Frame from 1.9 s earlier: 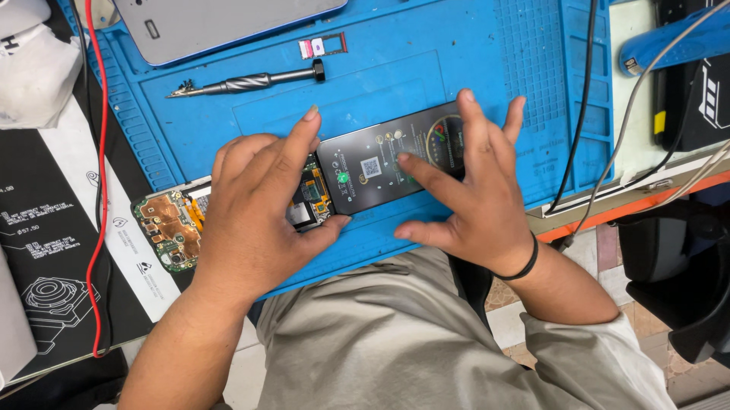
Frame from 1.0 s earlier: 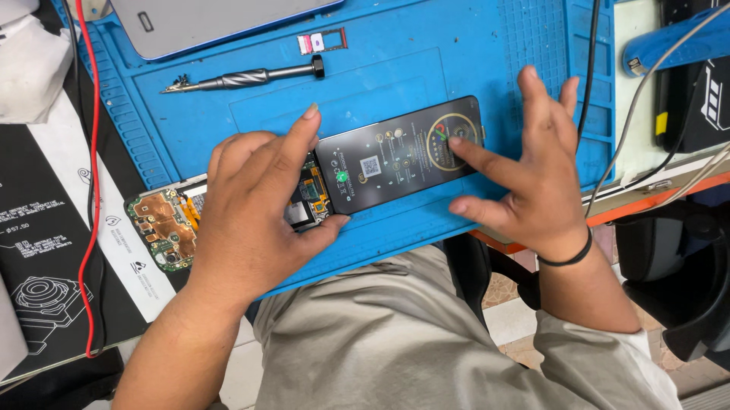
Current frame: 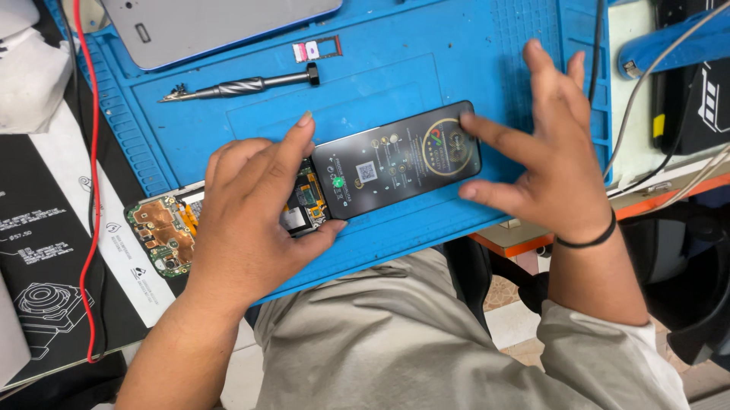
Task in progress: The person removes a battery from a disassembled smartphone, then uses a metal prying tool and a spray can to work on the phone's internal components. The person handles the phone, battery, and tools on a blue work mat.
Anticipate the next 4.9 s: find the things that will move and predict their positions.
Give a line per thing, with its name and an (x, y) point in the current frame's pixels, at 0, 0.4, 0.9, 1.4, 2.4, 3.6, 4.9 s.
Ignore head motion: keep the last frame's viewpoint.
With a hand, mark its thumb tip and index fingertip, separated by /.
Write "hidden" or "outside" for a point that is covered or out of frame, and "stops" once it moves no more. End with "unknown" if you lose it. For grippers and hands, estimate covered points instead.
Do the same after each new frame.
phone display panel with flex cable: (396, 159) (396, 159) (396, 159) (396, 159) (368, 195) (380, 196) (380, 196)
opened smartphone with exposed battery: (227, 215) (228, 216) (225, 219) (225, 220) (198, 240) (221, 238) (223, 238)
left hand: (336, 225)/(311, 117) (336, 226)/(310, 120) (333, 227)/(307, 121) (334, 227)/(308, 119) (253, 290)/(116, 205) (252, 279)/(173, 250) (243, 280)/(199, 261)
right hand: (460, 199)/(474, 126) (455, 218)/(453, 159) (469, 206)/(473, 125) (482, 231)/(477, 162) (318, 198)/(299, 184) (194, 218)/(177, 216) (182, 236)/(166, 237)

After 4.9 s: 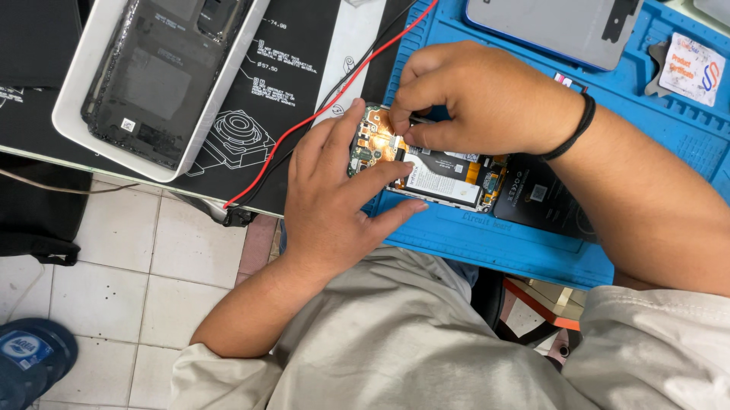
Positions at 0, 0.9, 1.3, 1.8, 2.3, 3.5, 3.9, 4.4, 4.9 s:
phone display panel with flex cable: (557, 203) (557, 203) (557, 203) (585, 199) (663, 206) outside outside outside outside
opened smartphone with exposed battery: (427, 163) (435, 171) (437, 170) (436, 160) (436, 149) stops
left hand: (420, 207)/(406, 168) (426, 212)/(411, 173) (429, 209)/(413, 169) (429, 205)/(409, 160) (550, 278)/(554, 205) (534, 234)/(558, 156) (432, 174)/(435, 129) (391, 154)/(382, 128) (381, 154)/(372, 138)
right hand: (407, 140)/(397, 132) (402, 138)/(400, 138) (408, 146)/(394, 134) (565, 238)/(583, 135) (610, 246)/(674, 143) outside outside outside (662, 184)/(716, 156)

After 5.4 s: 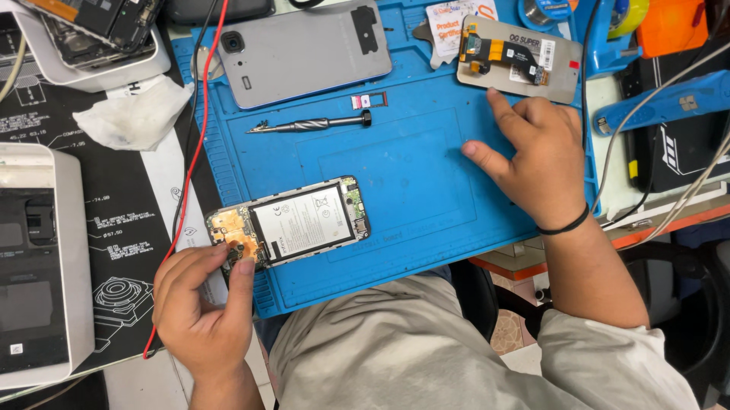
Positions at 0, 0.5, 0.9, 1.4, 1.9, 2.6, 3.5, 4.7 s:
opened smartphone with exposed battery: (289, 224) (289, 224) (289, 224) (289, 224) (289, 224) (289, 194) (318, 139) (311, 154)
right hand: (460, 152)/(487, 98) (460, 135)/(470, 125) (403, 231)/(401, 222) (354, 278)/(350, 279) (312, 349)/(304, 345) (321, 240)/(267, 159) (361, 195)/(366, 133) (339, 162)/(355, 112)

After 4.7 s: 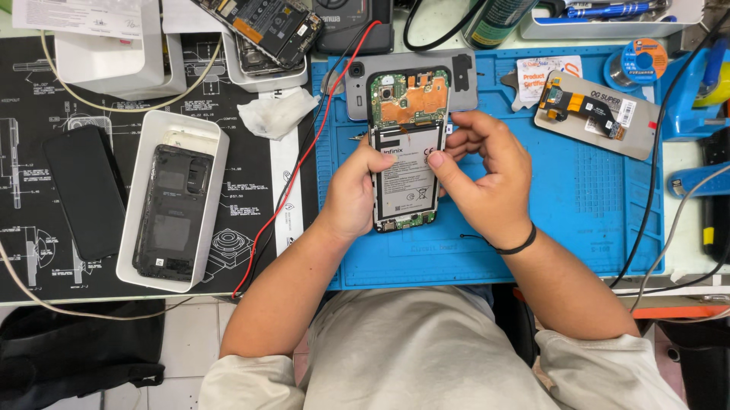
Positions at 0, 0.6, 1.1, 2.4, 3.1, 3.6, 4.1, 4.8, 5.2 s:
opened smartphone with exposed battery: (407, 149) (395, 138) (389, 141) (384, 136) (383, 136) (379, 135) (379, 136) (390, 143) (390, 146)
flat metal pry sheet: (513, 91) (513, 91) (513, 91) (524, 85) (532, 59) (586, 47) (505, 169) (489, 160) (474, 162)
left hand: (384, 155)/(419, 127) (397, 141)/(411, 120) (391, 143)/(405, 123) (391, 142)/(404, 118) (392, 146)/(403, 123) (387, 143)/(400, 122) (390, 147)/(405, 123) (403, 162)/(407, 135) (410, 169)/(413, 139)
right hand: (432, 155)/(456, 117) (416, 222)/(433, 212) (424, 224)/(435, 216) (534, 96)/(535, 80) (527, 88)/(530, 80) (581, 76)/(594, 56) (503, 175)/(514, 152) (444, 163)/(449, 152) (436, 160)/(440, 155)

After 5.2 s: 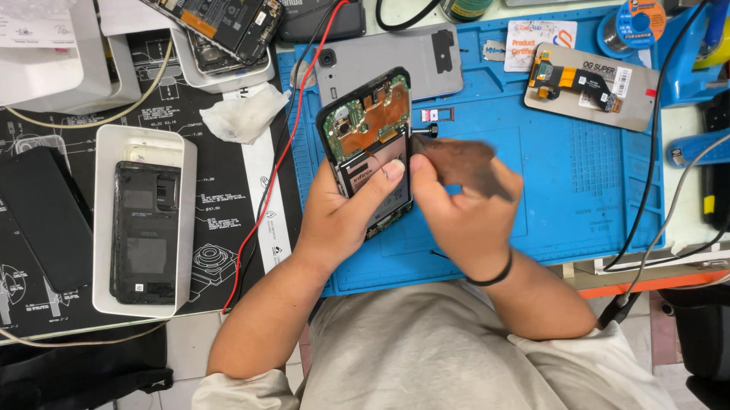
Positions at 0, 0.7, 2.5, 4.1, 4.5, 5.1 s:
opened smartphone with exposed battery: (367, 154) (377, 160) (337, 148) (342, 145) (349, 146) (354, 147)
flat metal pry sheet: (462, 163) (491, 149) (530, 46) stops
green and white Relife pry tool: hidden hidden hidden hidden outside (509, 196)
left hand: (393, 173)/(394, 137) (412, 182)/(405, 146) (368, 148)/(347, 121) (373, 146)/(354, 115) (378, 148)/(360, 119) (380, 152)/(373, 121)

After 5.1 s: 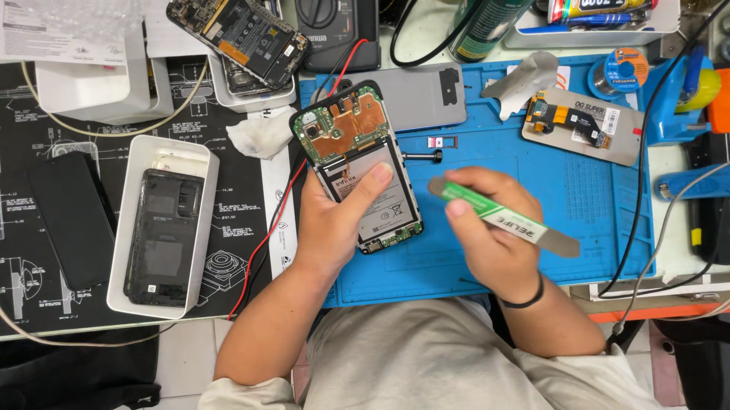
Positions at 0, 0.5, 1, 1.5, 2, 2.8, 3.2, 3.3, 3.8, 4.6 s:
opened smartphone with exposed battery: (359, 166) (372, 165) (381, 167) (376, 176) (379, 176) (380, 178) (383, 187) (384, 188) (356, 162) (357, 160)
green and white Relife pry tool: (502, 216) (468, 215) (469, 212) (490, 185) (487, 204) (490, 196) (486, 179) (486, 180) (459, 232) (475, 223)
left hand: (383, 172)/(377, 144) (399, 179)/(397, 149) (406, 185)/(401, 153) (406, 191)/(400, 161) (412, 195)/(405, 163) (413, 195)/(404, 164) (415, 205)/(410, 173) (415, 203)/(409, 171) (391, 172)/(379, 144) (389, 170)/(371, 137)
right hand: (454, 202)/(460, 175) (427, 185)/(437, 168) (426, 183)/(435, 165) (443, 188)/(437, 176) (431, 193)/(438, 179) (441, 194)/(443, 182) (455, 194)/(452, 186) (452, 190)/(450, 183) (416, 207)/(428, 200) (422, 214)/(429, 204)

